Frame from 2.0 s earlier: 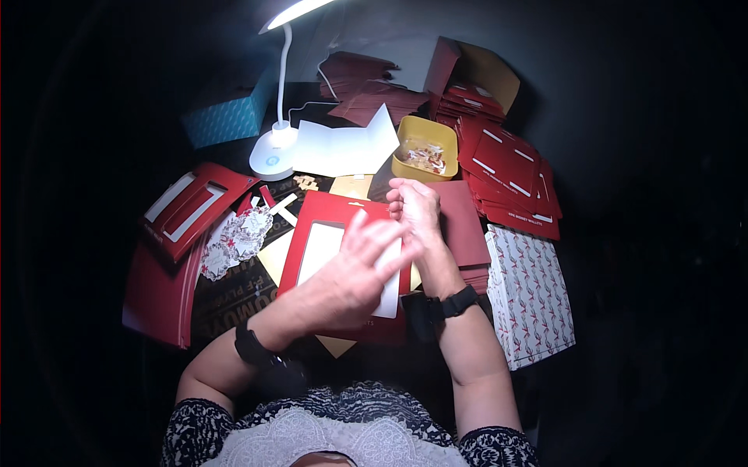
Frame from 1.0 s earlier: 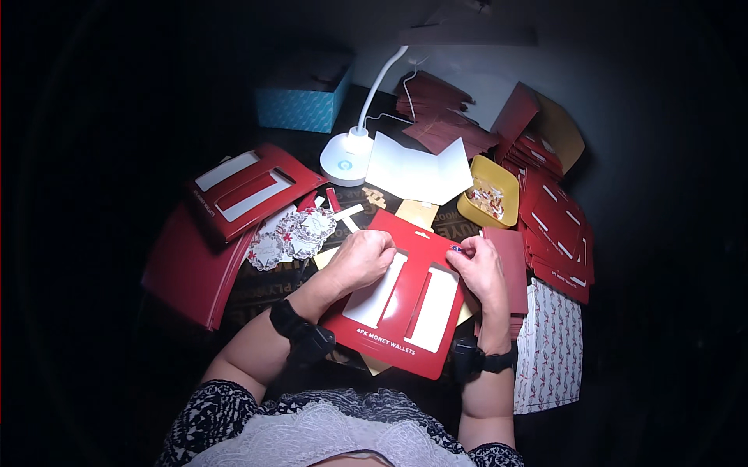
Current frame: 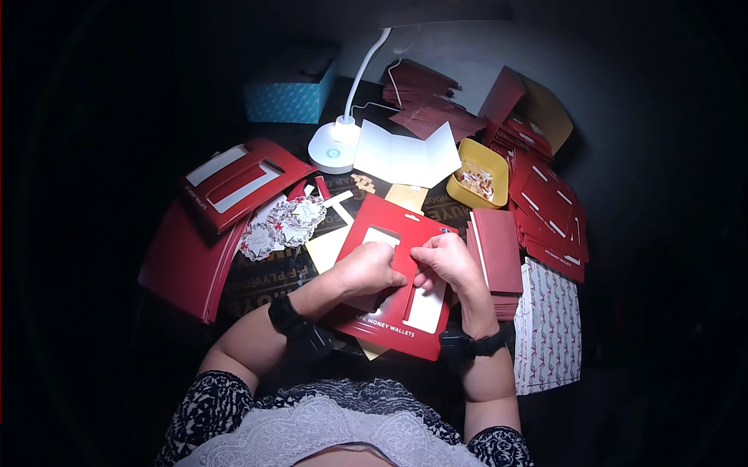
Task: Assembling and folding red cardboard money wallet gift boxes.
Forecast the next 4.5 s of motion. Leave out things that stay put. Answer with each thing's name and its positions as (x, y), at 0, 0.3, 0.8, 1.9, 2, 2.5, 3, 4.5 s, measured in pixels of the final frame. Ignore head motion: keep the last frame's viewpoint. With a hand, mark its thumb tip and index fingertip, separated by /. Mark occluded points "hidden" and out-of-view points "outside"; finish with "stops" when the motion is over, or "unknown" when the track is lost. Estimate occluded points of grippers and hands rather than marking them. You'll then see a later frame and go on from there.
red cardboard money wallet box with two windows: (395, 277) (394, 273) (390, 268) (383, 265) (383, 267) (386, 261) (386, 264) (392, 258)
left hand: (403, 283)/(387, 277) (401, 275)/(398, 279) (407, 271)/(407, 267) (392, 271)/(387, 244) (394, 274)/(389, 247) (388, 284)/(382, 269) (384, 297)/(382, 270) (348, 279)/(369, 269)
right hand: (414, 251)/(417, 261) (409, 248)/(412, 256) (405, 254)/(404, 255) (402, 267)/(413, 240) (400, 268)/(412, 245) (401, 261)/(404, 261) (413, 255)/(409, 238) (411, 244)/(404, 234)

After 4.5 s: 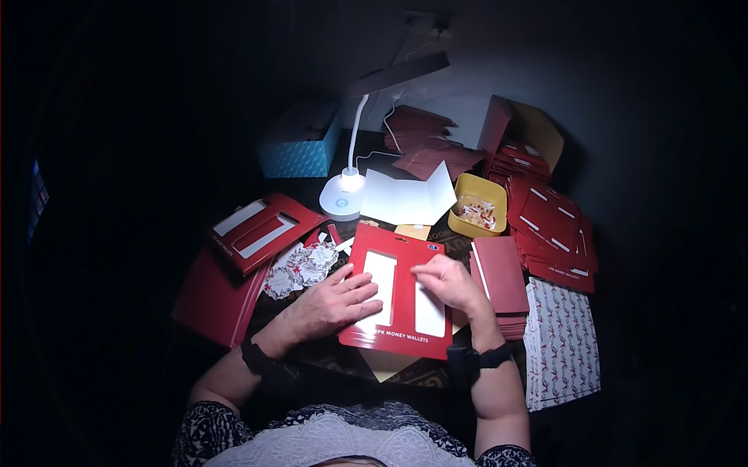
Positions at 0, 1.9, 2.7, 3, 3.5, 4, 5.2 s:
red cardboard money wallet box with two windows: (399, 292) (403, 297) (382, 309) (373, 311) (389, 286) (400, 243) (386, 221)
left hand: (360, 313)/(378, 302) (357, 241)/(377, 242) (335, 244)/(359, 244) (339, 237)/(361, 239) (320, 225)/(352, 231) (375, 308)/(354, 255) (342, 244)/(351, 245)
right hand: (420, 279)/(413, 271) (469, 247)/(452, 247) (461, 245)/(444, 253) (458, 250)/(449, 252) (475, 243)/(460, 241) (477, 240)/(467, 246) (458, 258)/(454, 251)

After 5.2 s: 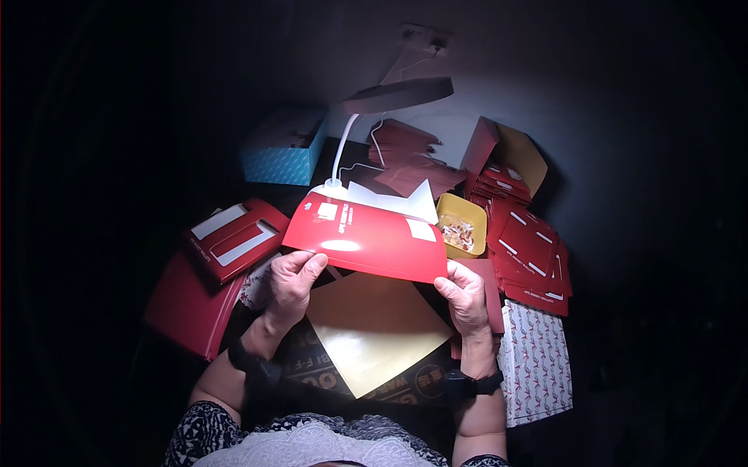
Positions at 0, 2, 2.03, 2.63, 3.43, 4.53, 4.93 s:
red cardboard money wallet box with two windows: (367, 238) (357, 251) (358, 251) (353, 255) (365, 258) (379, 258) (381, 258)
left hand: (321, 259)/(331, 260) (387, 277)/(396, 271) (386, 277)/(395, 271) (391, 281)/(402, 275) (392, 285)/(399, 279) (386, 282)/(390, 278) (363, 286)/(370, 265)
right hand: (436, 278)/(432, 271) (421, 288)/(416, 276) (423, 286)/(423, 273) (424, 287)/(426, 277) (421, 286)/(424, 279) (410, 289)/(412, 279) (417, 288)/(416, 277)

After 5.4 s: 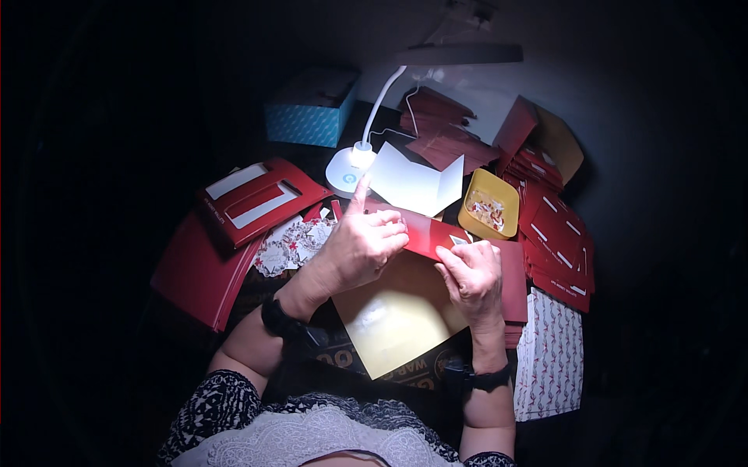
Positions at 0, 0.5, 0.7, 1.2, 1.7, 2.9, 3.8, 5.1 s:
red cardboard money wallet box with two windows: (411, 232) (414, 233) (410, 226) (409, 225) (410, 224) (423, 170) (436, 154) (450, 142)
left hand: (400, 247)/(403, 241) (400, 245)/(405, 240) (395, 234)/(400, 233) (389, 232)/(397, 229) (391, 231)/(397, 226) (475, 331)/(501, 306) (520, 306)/(508, 290) (527, 312)/(542, 302)
right hand: (441, 265)/(442, 252) (438, 261)/(441, 248) (451, 256)/(451, 247) (444, 256)/(447, 244) (445, 253)/(446, 244) (457, 155)/(461, 163) (481, 162)/(482, 166) (494, 154)/(493, 157)

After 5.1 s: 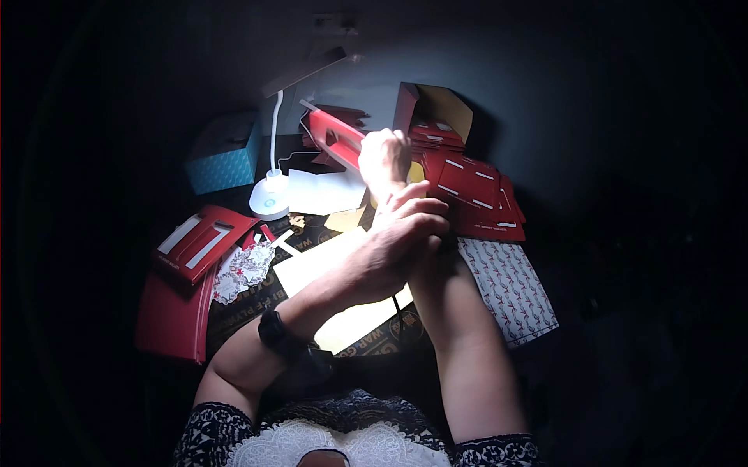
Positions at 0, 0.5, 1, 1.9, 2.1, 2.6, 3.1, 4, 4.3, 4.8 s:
red cardboard money wallet box with two windows: (345, 142) (364, 137) (358, 137) (367, 141) (367, 142) (367, 141) (363, 141) (351, 139) (373, 136) (392, 138)
left hand: (434, 246)/(444, 233) (404, 251)/(432, 227) (417, 262)/(432, 259) (409, 264)/(418, 263) (419, 256)/(427, 251) (417, 272)/(425, 264) (403, 285)/(413, 285) (423, 262)/(433, 255) (413, 265)/(435, 259) (416, 255)/(432, 255)
right hand: (385, 138)/(386, 141) (384, 129)/(387, 133) (380, 129)/(382, 135) (391, 132)/(394, 139) (388, 132)/(396, 138) (391, 135)/(395, 141) (388, 138)/(388, 144) (379, 135)/(381, 141) (391, 131)/(397, 136) (415, 133)/(413, 146)

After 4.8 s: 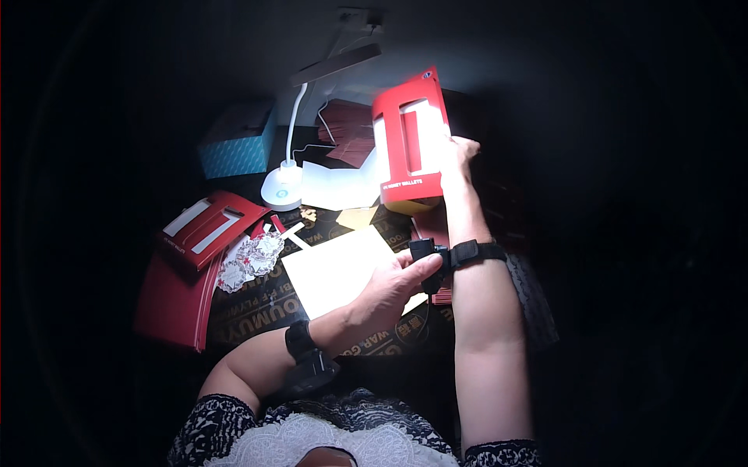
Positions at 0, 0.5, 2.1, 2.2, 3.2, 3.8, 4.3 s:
red cardboard money wallet box with two windows: (411, 140) (399, 145) (398, 156) (401, 155) (361, 194) (352, 226) (356, 224)
left hand: (432, 259)/(446, 261) (437, 259)/(449, 270) (440, 311)/(450, 309) (442, 312)/(451, 311) (310, 197)/(311, 200) (317, 218)/(326, 213) (314, 217)/(327, 215)
right hand: (434, 138)/(432, 150) (433, 143)/(434, 158) (434, 155)/(434, 171) (434, 155)/(434, 172) (410, 195)/(403, 193) (403, 219)/(393, 220) (407, 220)/(399, 225)

